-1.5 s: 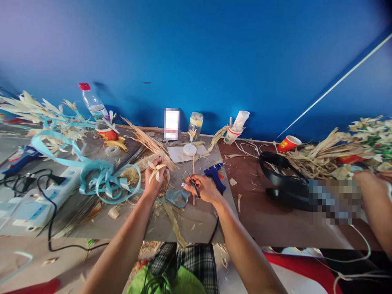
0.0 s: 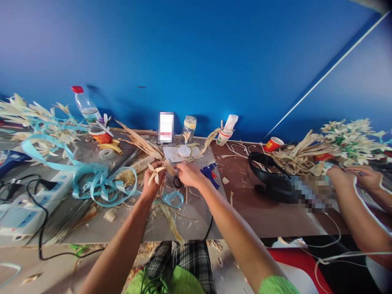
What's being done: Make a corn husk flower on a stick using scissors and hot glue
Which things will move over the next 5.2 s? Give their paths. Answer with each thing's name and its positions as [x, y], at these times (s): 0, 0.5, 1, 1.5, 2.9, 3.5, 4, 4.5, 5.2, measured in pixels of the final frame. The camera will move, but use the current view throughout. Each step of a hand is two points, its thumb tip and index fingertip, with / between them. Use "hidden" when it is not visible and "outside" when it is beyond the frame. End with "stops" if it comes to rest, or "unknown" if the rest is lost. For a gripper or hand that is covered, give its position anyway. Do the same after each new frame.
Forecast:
corn husk flower: [155, 172] [160, 174] [158, 172] [164, 174] [182, 173] [185, 173] stops
left hand: [167, 167]/[167, 166] [172, 170]/[172, 167] [170, 166]/[168, 167] [176, 172]/[175, 172] [182, 175]/[184, 178] stops
right hand: [177, 171]/[175, 170] [189, 164]/[189, 169] [188, 168]/[184, 170] [188, 165]/[188, 171] [193, 165]/[191, 168] [194, 166]/[191, 170] stops

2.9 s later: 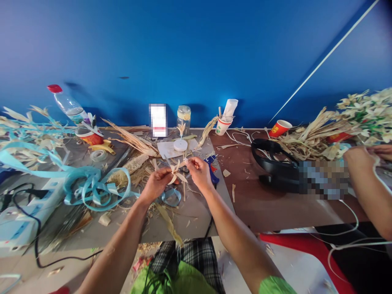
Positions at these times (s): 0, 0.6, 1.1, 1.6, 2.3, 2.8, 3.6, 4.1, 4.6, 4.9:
corn husk flower: [176, 171] [179, 171] [181, 170] [179, 171] [179, 172] [179, 172] [170, 165] [167, 161] [160, 159] [162, 161]
blue hot glue gun: [212, 170] [212, 170] [212, 170] [212, 170] [212, 170] [212, 170] [212, 170] [212, 170] [212, 170] [205, 167]
left hand: [176, 174]/[178, 176] [176, 173]/[178, 169] [177, 175]/[178, 169] [177, 174]/[178, 174] [178, 175]/[179, 173] [177, 175]/[177, 175] [171, 170]/[168, 168] [167, 169]/[166, 167] [162, 168]/[161, 165] [162, 168]/[162, 166]
right hand: [186, 161]/[186, 164] [187, 163]/[186, 167] [187, 164]/[187, 169] [186, 165]/[186, 170] [186, 164]/[187, 170] [184, 165]/[186, 171] [190, 157]/[188, 163] [193, 164]/[191, 160] [210, 163]/[209, 168] [206, 172]/[211, 168]

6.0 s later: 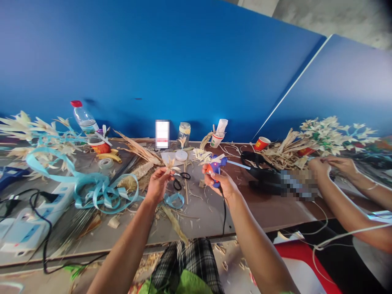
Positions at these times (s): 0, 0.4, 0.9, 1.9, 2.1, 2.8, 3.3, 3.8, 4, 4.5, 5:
blue hot glue gun: [216, 166] [207, 169] [207, 168] [203, 169] stops
pale corn husk scrap: [202, 154] [188, 166] [189, 167] [186, 167] stops
right hand: [212, 175]/[207, 169] [201, 180]/[196, 176] [204, 179]/[196, 178] [197, 177]/[195, 181] stops

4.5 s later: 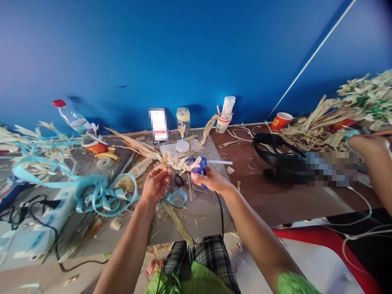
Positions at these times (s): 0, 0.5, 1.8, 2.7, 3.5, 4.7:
blue hot glue gun: [199, 166] [200, 165] [205, 161] [213, 164] stops
pale corn husk scrap: [182, 163] [183, 163] [194, 146] stops
right hand: [193, 175]/[195, 178] [193, 175]/[195, 178] [200, 165]/[201, 164] [193, 165]/[190, 161] [173, 171]/[169, 168] [177, 170]/[174, 168]

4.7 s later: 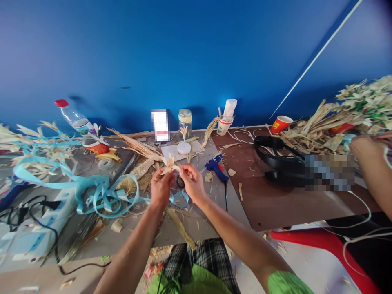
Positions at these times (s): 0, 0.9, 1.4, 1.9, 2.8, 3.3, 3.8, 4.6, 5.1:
corn husk flower: [170, 167] [181, 165] [175, 164] [180, 165] [176, 168] [171, 166] [172, 166] [173, 165] [179, 169]
left hand: [173, 170]/[171, 170] [181, 174]/[181, 174] [176, 172]/[175, 173] [179, 175]/[179, 175] [175, 176]/[174, 178] [172, 174]/[170, 176] [172, 173]/[172, 175] [173, 174]/[171, 175] [175, 174]/[175, 175]
right hand: [179, 172]/[176, 169] [176, 172]/[175, 171] [181, 170]/[177, 167] [179, 173]/[181, 174] [184, 176]/[180, 164] [183, 171]/[182, 172] [182, 173]/[181, 174] [185, 168]/[182, 169] [193, 164]/[185, 177]

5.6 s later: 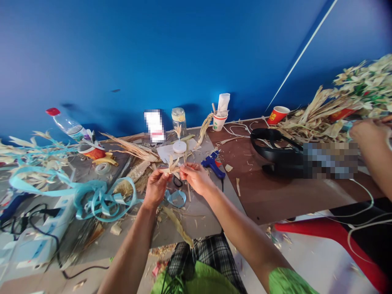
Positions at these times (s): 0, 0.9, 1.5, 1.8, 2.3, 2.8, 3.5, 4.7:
corn husk flower: [171, 169] [170, 169] [173, 172] [172, 173] [171, 171] [172, 172] [159, 166] [165, 168]
right hand: [180, 166]/[184, 174] [174, 174]/[175, 174] [175, 175]/[174, 173] [174, 177]/[171, 174] [172, 178]/[170, 174] [172, 178]/[172, 174] [182, 170]/[180, 164] [176, 173]/[175, 166]

